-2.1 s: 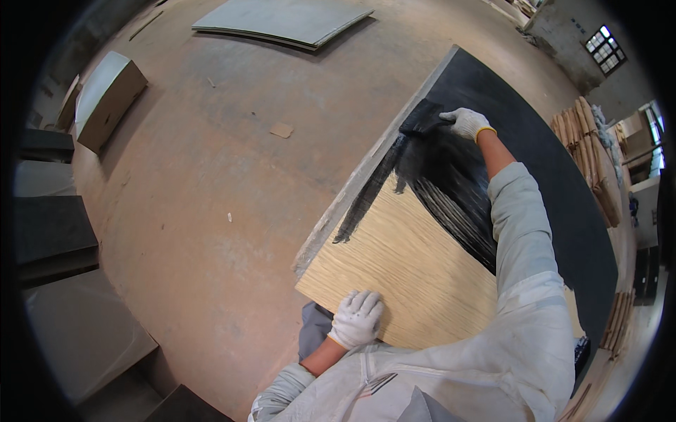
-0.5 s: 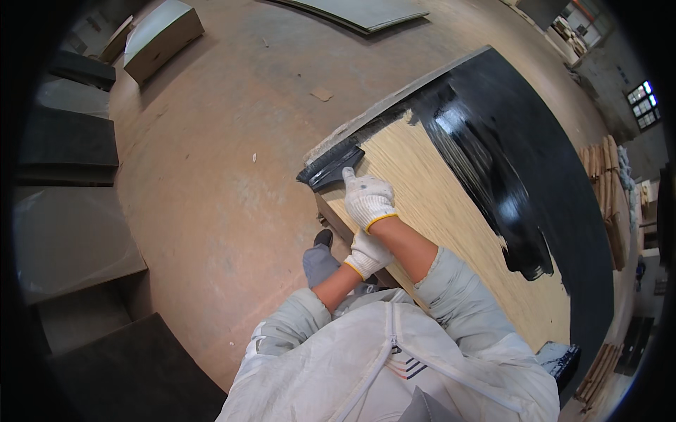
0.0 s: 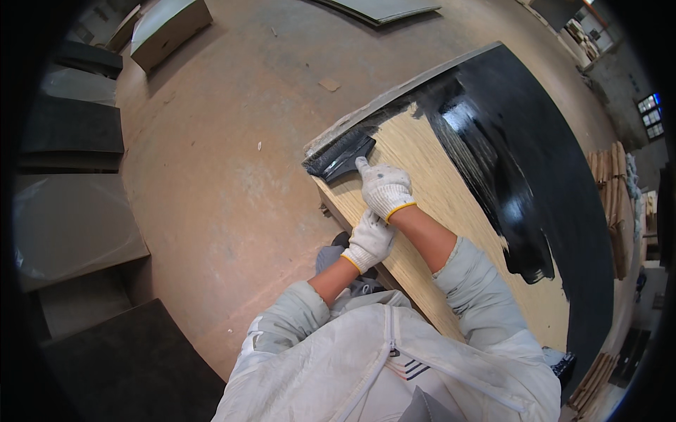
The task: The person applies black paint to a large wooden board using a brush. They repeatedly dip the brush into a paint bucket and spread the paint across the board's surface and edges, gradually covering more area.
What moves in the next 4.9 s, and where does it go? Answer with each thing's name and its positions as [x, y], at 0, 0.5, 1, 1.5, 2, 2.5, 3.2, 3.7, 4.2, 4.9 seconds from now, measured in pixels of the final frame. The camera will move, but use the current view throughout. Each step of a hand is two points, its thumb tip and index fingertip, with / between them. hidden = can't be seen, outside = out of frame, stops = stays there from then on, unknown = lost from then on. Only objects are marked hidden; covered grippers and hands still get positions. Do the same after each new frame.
wide black paint brush: [345, 156] [393, 139] [427, 112] [456, 96] [472, 140] [521, 197] [540, 258] [555, 293] [558, 302] [558, 308]
left hand: [390, 236]/[390, 225] [389, 237]/[396, 224] [390, 245]/[398, 229] [387, 246]/[394, 233] [384, 243]/[391, 232] [387, 236]/[395, 229] [389, 229]/[394, 228] [371, 227]/[377, 220] stops
right hand: [370, 176]/[366, 162] [420, 152]/[414, 147] [450, 132]/[443, 123] [477, 111]/[470, 102] [465, 163]/[470, 159] [517, 209]/[519, 208] [537, 278]/[540, 273] [547, 303]/[550, 293] [557, 319]/[559, 314] [555, 327]/[556, 322]

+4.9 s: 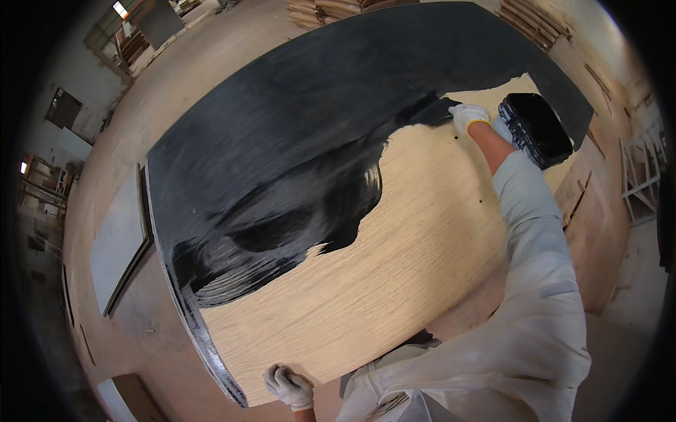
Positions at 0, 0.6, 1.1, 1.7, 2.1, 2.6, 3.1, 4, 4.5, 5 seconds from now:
wide black paint brush: [437, 111] [403, 143] [425, 142] [443, 124] [397, 169] [358, 230] [309, 267] [247, 263] [219, 279] [215, 273]
right hand: [461, 117]/[456, 111] [428, 150]/[420, 142] [449, 156]/[438, 144] [456, 140]/[447, 130] [413, 190]/[406, 175] [385, 256]/[374, 231] [334, 292]/[329, 265] [270, 285]/[269, 265] [235, 296]/[240, 282] [234, 289]/[235, 277]

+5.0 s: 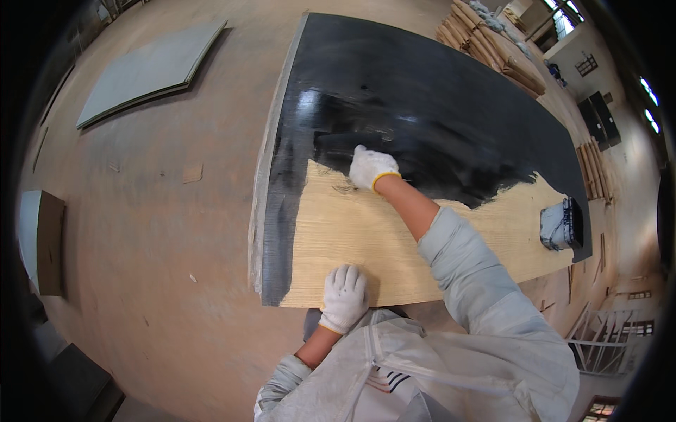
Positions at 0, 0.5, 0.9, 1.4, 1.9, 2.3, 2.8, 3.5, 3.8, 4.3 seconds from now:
wide black paint brush: [349, 145] [373, 148] [386, 136] [365, 105] [343, 109] [351, 132] [316, 181] [293, 257] [303, 215] [302, 219]
left hand: [363, 290]/[362, 278] [359, 289]/[360, 276] [359, 290]/[359, 277] [361, 292]/[361, 278] [364, 290]/[363, 277] [365, 289]/[363, 278] [364, 287]/[362, 277] [397, 285]/[394, 272] [397, 281]/[393, 267] [397, 289]/[392, 272]
right hand: [361, 171]/[361, 163] [396, 159]/[394, 154] [400, 148]/[398, 144] [378, 115]/[378, 111] [368, 120]/[360, 112] [378, 147]/[367, 137] [357, 177]/[335, 169] [324, 243]/[316, 235] [326, 217]/[314, 207] [331, 214]/[323, 207]

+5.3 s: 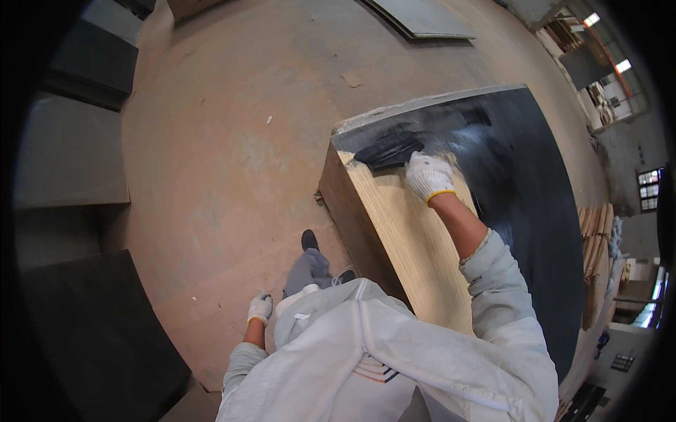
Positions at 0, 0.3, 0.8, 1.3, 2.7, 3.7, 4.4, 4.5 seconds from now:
wide black paint brush: [393, 151] [401, 180] [381, 166] [365, 153] [393, 173] [408, 242] [402, 203] [411, 224]
left hand: [270, 298]/[269, 296] [275, 301]/[277, 301] [268, 294]/[269, 293] [277, 308]/[277, 308] [273, 311]/[273, 310] [268, 319]/[268, 317] stops
right hand: [409, 170]/[414, 164] [425, 193]/[423, 176] [403, 170]/[389, 157] [395, 154]/[382, 143] [419, 179]/[407, 165] [434, 237]/[424, 227] [431, 196]/[430, 193] [435, 210]/[434, 206]

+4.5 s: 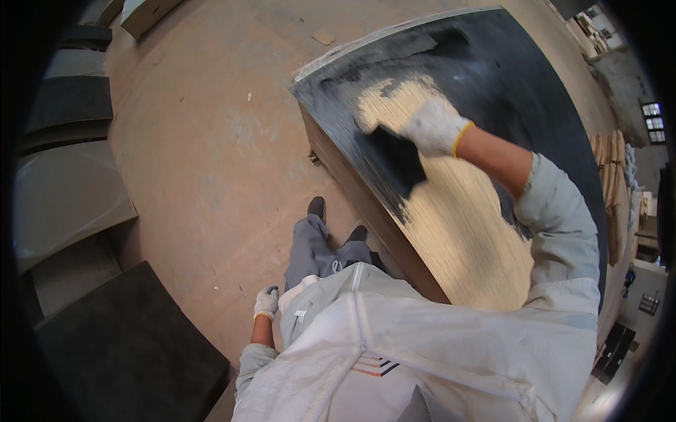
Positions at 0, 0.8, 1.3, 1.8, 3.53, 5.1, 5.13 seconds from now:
wide black paint brush: [397, 156] [426, 161] [400, 172] [374, 104] [550, 238] [563, 351] [561, 346]
left hand: [276, 289]/[276, 287] [289, 203]/[293, 198] [366, 234]/[389, 195] [345, 107]/[357, 95] [547, 238]/[545, 231] [525, 333]/[532, 319] [521, 329]/[528, 311]
right hand: [421, 136]/[419, 133] [455, 172]/[454, 164] [385, 209]/[396, 203] [364, 216]/[367, 203] [441, 369]/[445, 362] [547, 369]/[555, 362] [548, 364]/[552, 358]

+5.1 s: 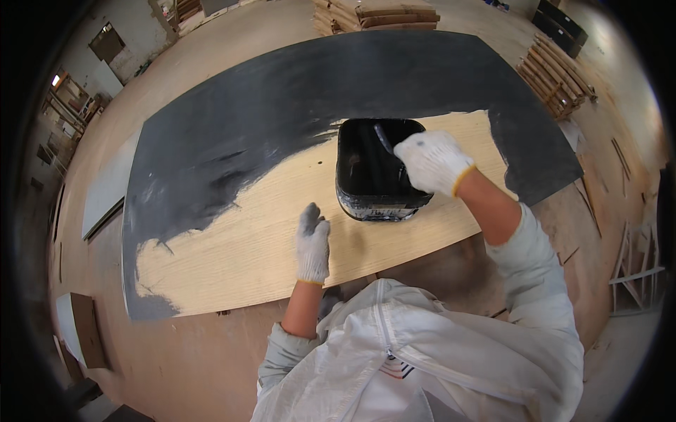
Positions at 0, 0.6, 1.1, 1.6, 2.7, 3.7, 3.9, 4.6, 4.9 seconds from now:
wide black paint brush: [387, 142] hidden hidden hidden [200, 259] [182, 274] [165, 245] [191, 252] [194, 252]
square paint-stained bucket: [381, 170] [404, 160] [435, 146] [425, 154] stops
left hand: [328, 222]/[317, 203] [384, 201]/[376, 185] [419, 186]/[407, 163] [375, 218]/[366, 201] [245, 388]/[243, 382] [236, 378]/[236, 373] [235, 378]/[235, 373] [233, 374]/[234, 369] [230, 370]/[232, 366]
right hand: [420, 167]/[413, 158] [412, 149]/[413, 147] [463, 135]/[461, 129] [479, 111]/[472, 107] [210, 270]/[218, 257] [187, 285]/[191, 273] [168, 267]/[172, 264] [199, 262]/[203, 259] [203, 259]/[215, 260]

